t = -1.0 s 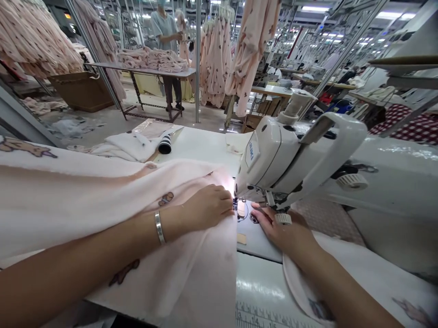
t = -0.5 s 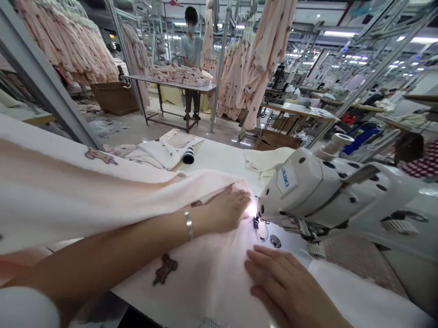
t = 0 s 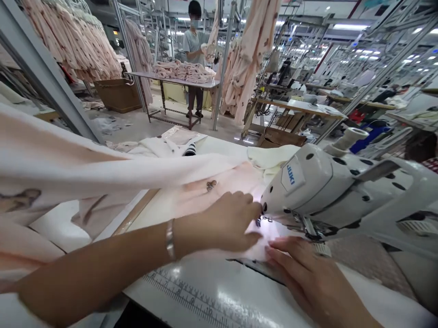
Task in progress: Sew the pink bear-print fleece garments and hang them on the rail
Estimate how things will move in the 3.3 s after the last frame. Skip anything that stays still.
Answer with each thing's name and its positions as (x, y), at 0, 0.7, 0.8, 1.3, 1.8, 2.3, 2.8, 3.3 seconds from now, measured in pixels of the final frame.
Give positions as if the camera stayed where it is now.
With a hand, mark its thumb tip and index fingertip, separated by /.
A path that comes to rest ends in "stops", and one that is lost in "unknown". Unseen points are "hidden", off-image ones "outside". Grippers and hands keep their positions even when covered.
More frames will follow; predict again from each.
pink bear-print fleece garment: (198, 191) (193, 205) (193, 205) (196, 204) (203, 192) (203, 196) (203, 191) (199, 207)
left hand: (255, 228)/(252, 217) (241, 254)/(239, 256) (241, 256)/(239, 257) (248, 256)/(249, 244) (249, 236)/(256, 222) (253, 237)/(250, 239) (258, 230)/(250, 232) (260, 277)/(252, 232)
right hand: (274, 258)/(264, 248) (261, 261)/(253, 258) (262, 261)/(253, 262) (265, 263)/(258, 265) (263, 250)/(256, 244) (272, 242)/(262, 238) (277, 237)/(274, 232) (274, 253)/(264, 240)

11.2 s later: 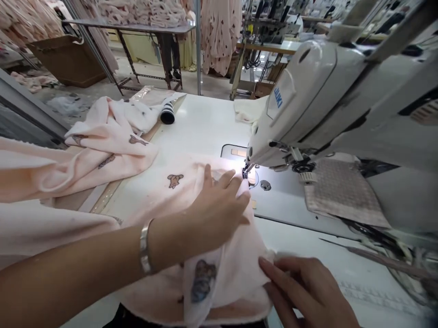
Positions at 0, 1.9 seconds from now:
pink bear-print fleece garment: (202, 255) (192, 254)
left hand: (249, 218)/(248, 195) (250, 235)/(244, 194)

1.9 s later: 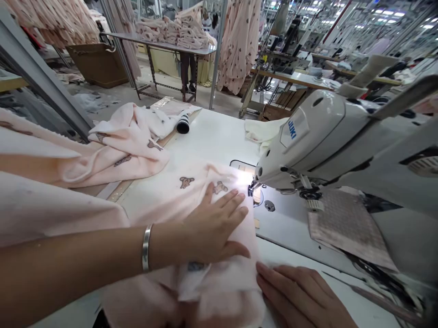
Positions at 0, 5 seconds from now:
pink bear-print fleece garment: (192, 264) (181, 268)
left hand: (253, 254)/(249, 211) (238, 222)/(233, 214)

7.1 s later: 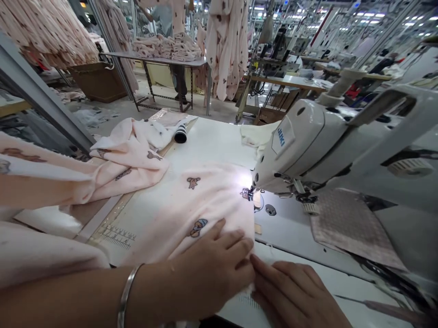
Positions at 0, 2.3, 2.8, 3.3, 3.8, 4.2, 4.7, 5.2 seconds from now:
pink bear-print fleece garment: (188, 228) hidden (167, 264) (173, 260) (168, 227) (181, 239) (186, 222) (185, 192)
right hand: (268, 289)/(253, 276) outside/(275, 275) (250, 299)/(235, 285) (245, 295)/(226, 272) (255, 290)/(238, 285) (256, 255)/(245, 250) (257, 222)/(250, 220) (183, 260)/(173, 215)

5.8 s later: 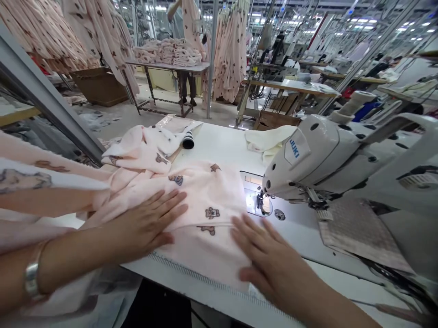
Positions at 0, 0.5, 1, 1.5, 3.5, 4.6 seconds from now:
pink bear-print fleece garment: (188, 214) (182, 200) (181, 202) (180, 197) (196, 210) (212, 259)
left hand: (180, 231)/(192, 207) (231, 217)/(237, 217) (236, 211)/(242, 209) (243, 204)/(234, 205) (226, 219)/(237, 203) (260, 227)/(259, 215)
right hand: (237, 261)/(226, 227) (265, 232)/(255, 226) (254, 241)/(245, 229) (253, 243)/(246, 222) (278, 211)/(281, 213) (266, 254)/(265, 220)

